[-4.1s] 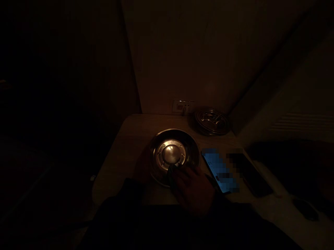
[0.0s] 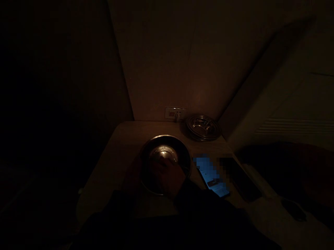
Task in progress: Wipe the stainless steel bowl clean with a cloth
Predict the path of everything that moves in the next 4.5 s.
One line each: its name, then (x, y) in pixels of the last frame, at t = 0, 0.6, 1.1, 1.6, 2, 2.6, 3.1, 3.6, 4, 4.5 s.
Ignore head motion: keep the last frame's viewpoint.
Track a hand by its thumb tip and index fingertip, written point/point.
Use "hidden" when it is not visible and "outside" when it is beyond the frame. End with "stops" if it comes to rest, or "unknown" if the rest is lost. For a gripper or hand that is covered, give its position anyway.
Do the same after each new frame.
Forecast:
dark cloth: (156, 162) (161, 156) (155, 160) (165, 173) (157, 170) (158, 173) (155, 171) (158, 165) (158, 162) (157, 159)
right hand: (156, 172)/(149, 163) (161, 164)/(155, 154) (156, 171)/(149, 164) (168, 181)/(162, 180) (158, 181)/(151, 177) (161, 184)/(156, 182) (161, 182)/(154, 177) (163, 176)/(156, 169) (161, 172)/(156, 166) (160, 170)/(154, 161)

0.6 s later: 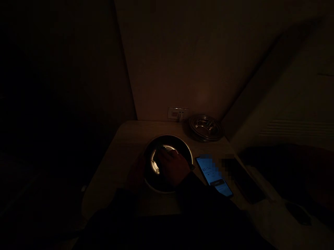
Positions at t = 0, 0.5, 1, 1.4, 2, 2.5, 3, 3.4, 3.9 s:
dark cloth: (163, 156) (156, 159) (166, 172) (158, 169) (160, 173) (157, 170) (159, 165) (159, 161) (158, 159)
right hand: (163, 164)/(157, 154) (157, 170)/(151, 163) (169, 180)/(163, 179) (159, 179)/(153, 176) (163, 182)/(157, 181) (163, 181)/(156, 176) (164, 175)/(158, 168) (163, 172)/(157, 165) (161, 169)/(156, 161)

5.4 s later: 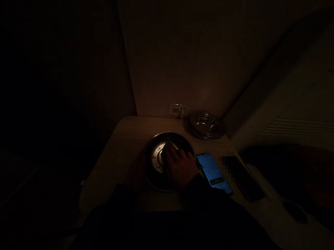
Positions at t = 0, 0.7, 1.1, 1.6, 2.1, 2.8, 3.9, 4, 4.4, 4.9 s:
dark cloth: (168, 152) (167, 176) (154, 171) (186, 173) (205, 185) (187, 175) (185, 179) (184, 180) (180, 177) (151, 181)
right hand: (167, 162)/(164, 149) (168, 184)/(166, 178) (151, 187)/(147, 169) (188, 176)/(184, 169) (211, 176)/(202, 172) (189, 169)/(186, 164) (191, 193)/(182, 177) (186, 195)/(180, 177) (185, 191)/(175, 176) (153, 200)/(146, 180)

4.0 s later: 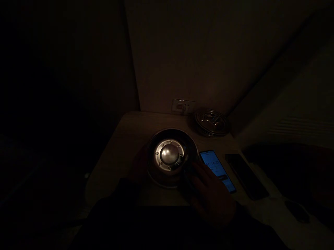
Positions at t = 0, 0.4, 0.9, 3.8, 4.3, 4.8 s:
dark cloth: (188, 176) (183, 173) (154, 176) (178, 189) (176, 176) (160, 173)
right hand: (190, 191)/(183, 173) (188, 187)/(178, 172) (156, 194)/(149, 175) (186, 204)/(175, 189) (181, 189)/(172, 176) (162, 186)/(156, 169)

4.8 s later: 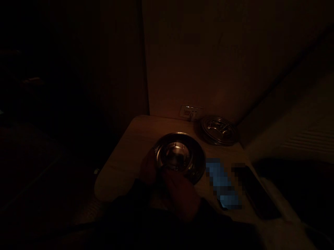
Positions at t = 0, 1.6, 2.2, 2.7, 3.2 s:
dark cloth: (163, 176) (174, 176) (164, 176) (159, 175) (163, 178)
right hand: (164, 189)/(160, 172) (179, 189)/(174, 173) (167, 193)/(163, 173) (165, 186)/(159, 172) (167, 190)/(161, 174)

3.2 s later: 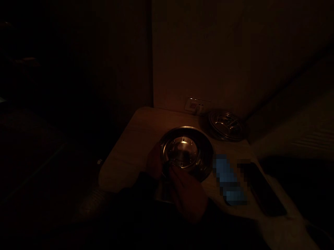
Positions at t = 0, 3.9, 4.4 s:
stainless steel bowl: (186, 154) (179, 152) (180, 151)
dark cloth: (168, 172) (175, 170) (172, 167)
left hand: (163, 148)/(166, 146) (154, 139)/(162, 139) (158, 141)/(163, 138)

